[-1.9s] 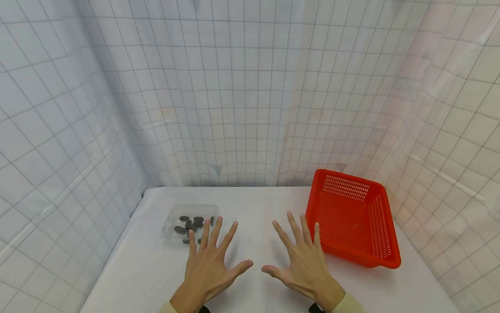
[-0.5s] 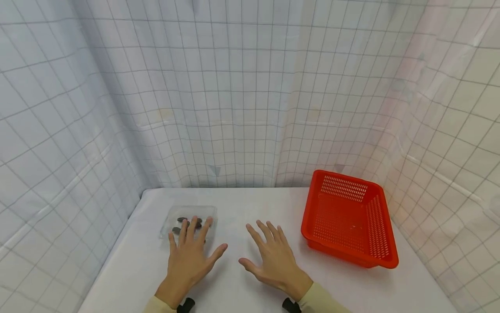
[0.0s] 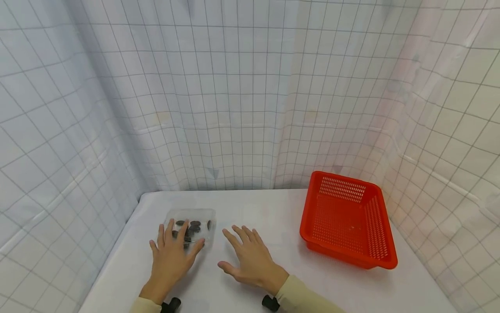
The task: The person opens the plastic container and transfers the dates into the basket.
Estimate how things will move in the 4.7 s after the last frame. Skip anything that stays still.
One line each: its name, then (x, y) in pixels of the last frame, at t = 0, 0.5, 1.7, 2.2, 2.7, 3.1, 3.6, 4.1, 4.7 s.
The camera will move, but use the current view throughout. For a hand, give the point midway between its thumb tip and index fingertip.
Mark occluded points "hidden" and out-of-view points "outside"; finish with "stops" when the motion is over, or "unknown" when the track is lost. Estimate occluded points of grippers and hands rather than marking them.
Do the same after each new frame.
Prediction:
clear plastic clamshell container: (189, 228) (193, 229) (224, 235) (236, 239) (249, 244) (255, 246) (257, 247) stops
dark brown date: hidden hidden (223, 253) (237, 258) (249, 264) (256, 265) hidden hidden hidden
dark brown date: hidden hidden (210, 241) (223, 246) (235, 253) (240, 256) (241, 256) hidden hidden
left hand: (188, 230) (187, 229) (198, 234) (213, 245) (225, 248) (232, 248) stops
right hand: (213, 245) (202, 246) (232, 247) (246, 252) (259, 254) (259, 256) (238, 271) (233, 271) (232, 267)

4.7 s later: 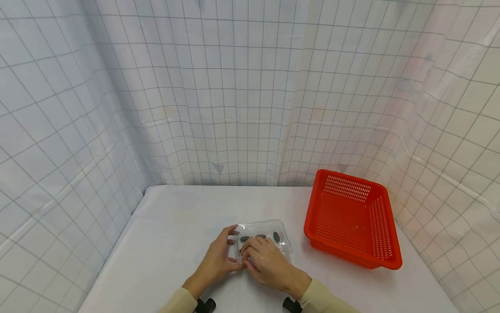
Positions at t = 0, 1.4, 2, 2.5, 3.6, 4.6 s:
left hand: (234, 244) (232, 260) (232, 252) (229, 251) (229, 246) (234, 240)
right hand: (235, 262) (235, 260) (241, 255) (259, 247) (271, 214) (266, 228)

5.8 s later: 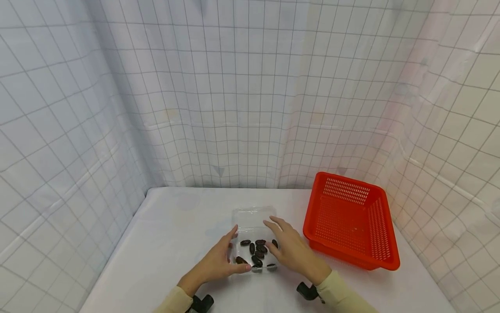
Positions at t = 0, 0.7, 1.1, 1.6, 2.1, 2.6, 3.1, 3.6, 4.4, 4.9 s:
dark brown date: (257, 267) (257, 267) (257, 267) (253, 266) (252, 262) (252, 252) (265, 233) (298, 213) (327, 204) (339, 226)
right hand: (257, 233) (247, 250) (246, 264) (246, 267) (244, 262) (245, 252) (256, 234) (287, 216) (317, 205) (320, 204)

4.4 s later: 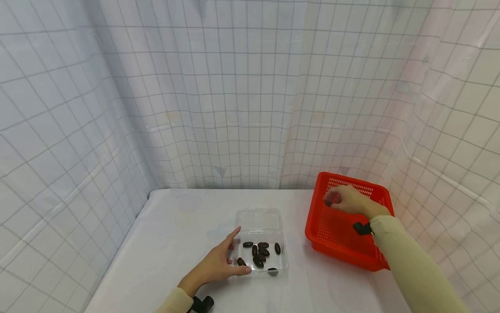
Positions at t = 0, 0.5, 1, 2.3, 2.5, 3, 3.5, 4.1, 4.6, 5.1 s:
dark brown date: (328, 203) (341, 225) stops
dark brown date: (241, 262) (241, 262) (241, 262) (241, 262) (241, 262) (241, 262) (245, 264) (246, 258) (253, 252) (259, 249)
right hand: (319, 204) (321, 203) (312, 202) (247, 250) (243, 258) (238, 267) (238, 268) (238, 263) (244, 259) (249, 254)

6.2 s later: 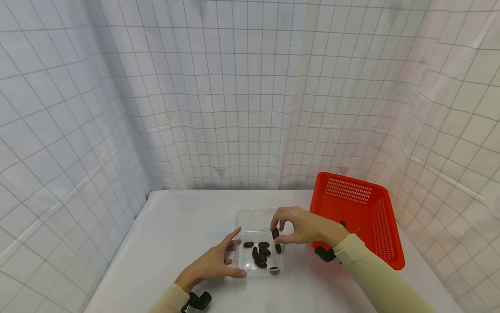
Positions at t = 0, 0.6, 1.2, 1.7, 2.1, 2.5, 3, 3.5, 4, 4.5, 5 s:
dark brown date: (275, 233) (290, 221) (307, 210) (318, 206) (324, 205) (331, 232) stops
right hand: (265, 238) (279, 226) (296, 214) (307, 210) (312, 210) (319, 209) (318, 209) (309, 209) (297, 213) (287, 223) (273, 232)

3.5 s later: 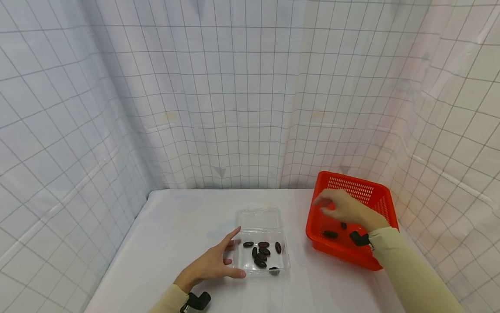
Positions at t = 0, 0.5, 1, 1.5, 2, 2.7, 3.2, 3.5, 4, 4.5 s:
dark brown date: (260, 263) (260, 263) (260, 263) (260, 263) (260, 263) (260, 263) (257, 264) (255, 263) (255, 258) (255, 254)
right hand: (309, 208) (297, 213) (287, 223) (273, 232) (257, 247) (249, 263) (248, 267) (247, 267) (247, 261) (248, 255)

